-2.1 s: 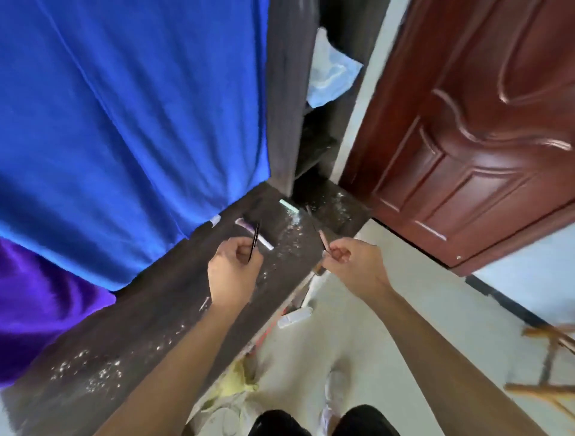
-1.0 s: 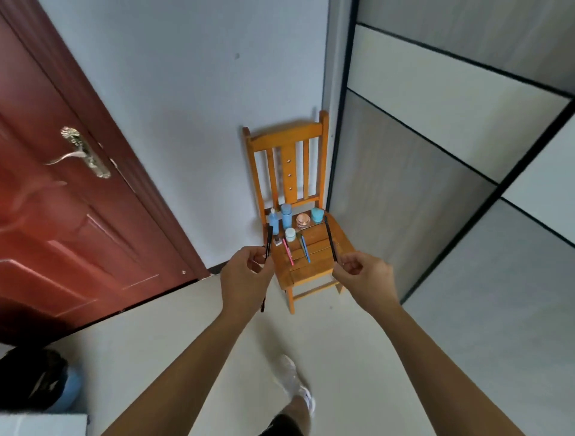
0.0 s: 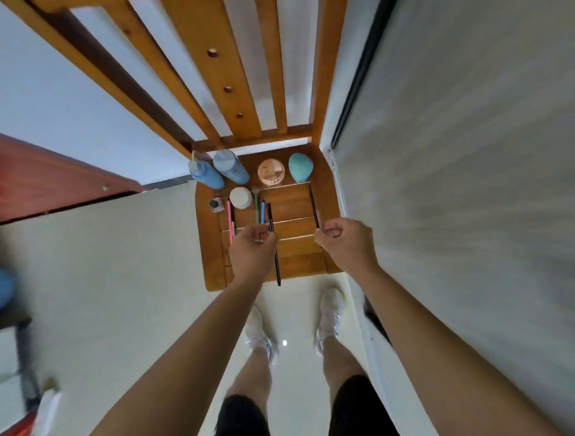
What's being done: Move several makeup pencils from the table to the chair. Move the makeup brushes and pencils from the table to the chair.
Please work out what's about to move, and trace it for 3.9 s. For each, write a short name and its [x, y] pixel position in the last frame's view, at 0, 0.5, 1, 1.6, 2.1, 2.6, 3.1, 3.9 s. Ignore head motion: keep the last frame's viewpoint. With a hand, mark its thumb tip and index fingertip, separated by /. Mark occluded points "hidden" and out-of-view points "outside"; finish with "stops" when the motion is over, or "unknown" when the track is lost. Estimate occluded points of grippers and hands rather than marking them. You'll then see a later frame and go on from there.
long black makeup pencil: [274, 245] [278, 221] [270, 229] stops
black and pink makeup pencil pair: [315, 211] [296, 198] [291, 202] stops
left hand: [273, 230]/[268, 226] [276, 215]/[272, 212] [263, 222]/[255, 209] unknown
right hand: [314, 229]/[320, 228] [296, 210]/[301, 207] [306, 202]/[316, 185] unknown

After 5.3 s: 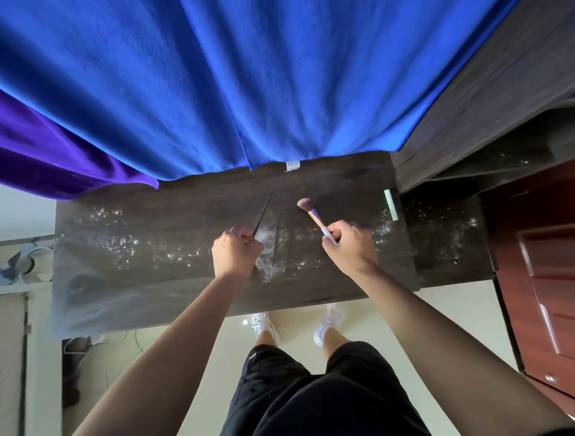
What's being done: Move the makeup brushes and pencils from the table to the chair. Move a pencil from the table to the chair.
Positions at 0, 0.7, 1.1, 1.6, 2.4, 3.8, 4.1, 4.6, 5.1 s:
thin black makeup brush: [261, 216] [418, 220] outside outside outside outside stops
white-handled powder brush: [317, 219] [497, 296] outside outside outside outside stops
left hand: [255, 245]/[254, 238] [377, 256]/[388, 246] outside outside outside outside unknown
right hand: [328, 238]/[328, 233] [462, 326]/[476, 338] outside outside outside outside unknown

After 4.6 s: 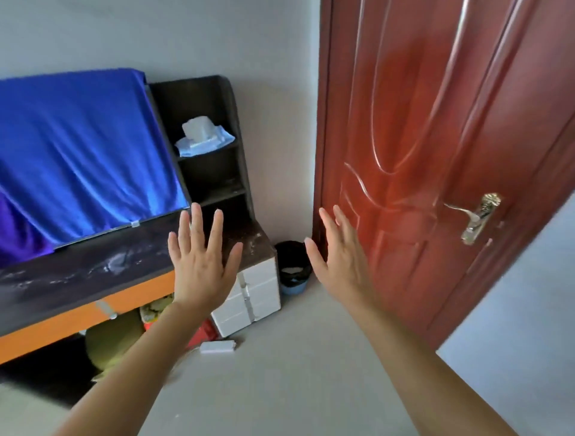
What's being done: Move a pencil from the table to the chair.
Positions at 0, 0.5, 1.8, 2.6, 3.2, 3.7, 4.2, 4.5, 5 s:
short mint green pencil: [188, 228] [188, 228] [188, 228] [194, 202] [261, 233] outside outside outside outside
left hand: [236, 245]/[216, 216] [191, 211]/[172, 199] [170, 239]/[162, 238] [162, 213]/[157, 210] [234, 216]/[247, 206] [357, 389]/[389, 355] outside outside outside
right hand: [310, 240]/[323, 210] [237, 195]/[243, 179] [184, 224]/[190, 223] [195, 204]/[197, 204] [268, 246]/[272, 249] outside outside outside outside

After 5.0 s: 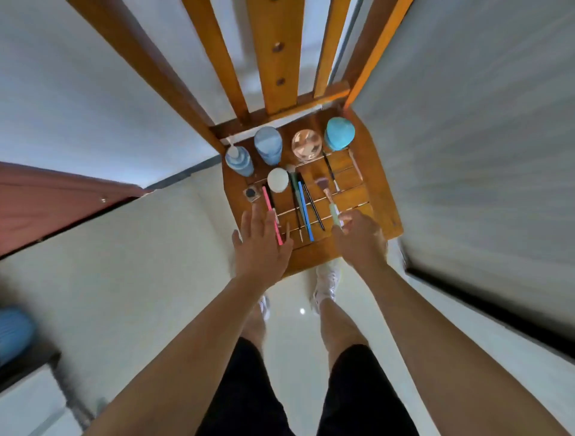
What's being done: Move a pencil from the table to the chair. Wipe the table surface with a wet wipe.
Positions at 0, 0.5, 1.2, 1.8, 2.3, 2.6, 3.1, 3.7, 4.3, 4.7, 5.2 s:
short mint green pencil: [335, 216] [323, 208] hidden hidden hidden hidden hidden hidden hidden hidden hidden
right hand: [335, 221]/[340, 214] [323, 208]/[330, 201] unknown

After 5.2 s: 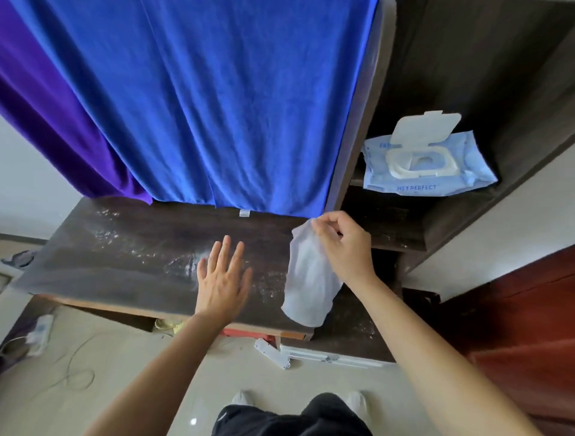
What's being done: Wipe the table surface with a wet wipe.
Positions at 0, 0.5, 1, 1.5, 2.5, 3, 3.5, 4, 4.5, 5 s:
white wet wipe: [311, 272] [253, 272] [280, 298] [286, 256] [284, 268] [283, 236] [285, 295] [245, 280] [252, 244] [268, 284]
left hand: [248, 268]/[238, 244] [222, 282]/[220, 260] [241, 292]/[240, 273] [246, 290]/[241, 266] [247, 292]/[241, 267] [248, 292]/[242, 268] [246, 291]/[239, 267] [186, 271]/[173, 252] stops
right hand: [315, 221]/[317, 224] [276, 237]/[277, 238] [275, 305]/[289, 287] [272, 258]/[290, 240] [263, 276]/[279, 256] [270, 231]/[289, 219] [265, 298]/[282, 276] [224, 287]/[239, 263] [235, 242]/[254, 228] [250, 286]/[267, 267]

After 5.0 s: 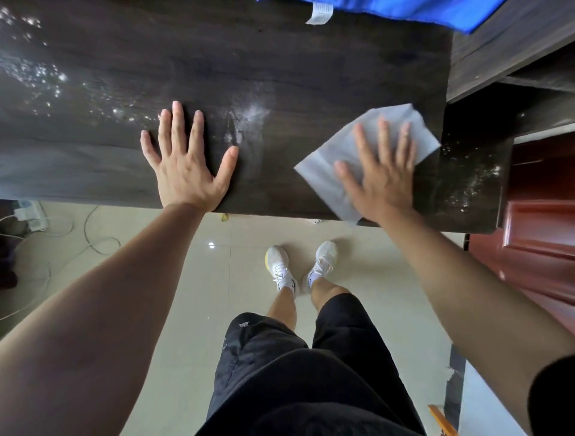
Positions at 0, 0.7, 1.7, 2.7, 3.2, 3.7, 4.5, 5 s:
white wet wipe: [367, 160] [330, 84] [310, 129] [188, 42] [269, 79] [241, 119] [258, 114] [178, 144]
left hand: [231, 146]/[193, 113] [222, 146]/[195, 111] [228, 145]/[199, 109] [125, 134]/[99, 96] [121, 131]/[95, 92] [123, 132]/[97, 96] [123, 133]/[100, 98] [76, 127]/[50, 83]
right hand: [341, 164]/[361, 130] [304, 94]/[314, 50] [277, 142]/[301, 102] [147, 42]/outside [231, 79]/[270, 49] [215, 136]/[230, 88] [229, 121]/[255, 83] [141, 154]/[171, 111]

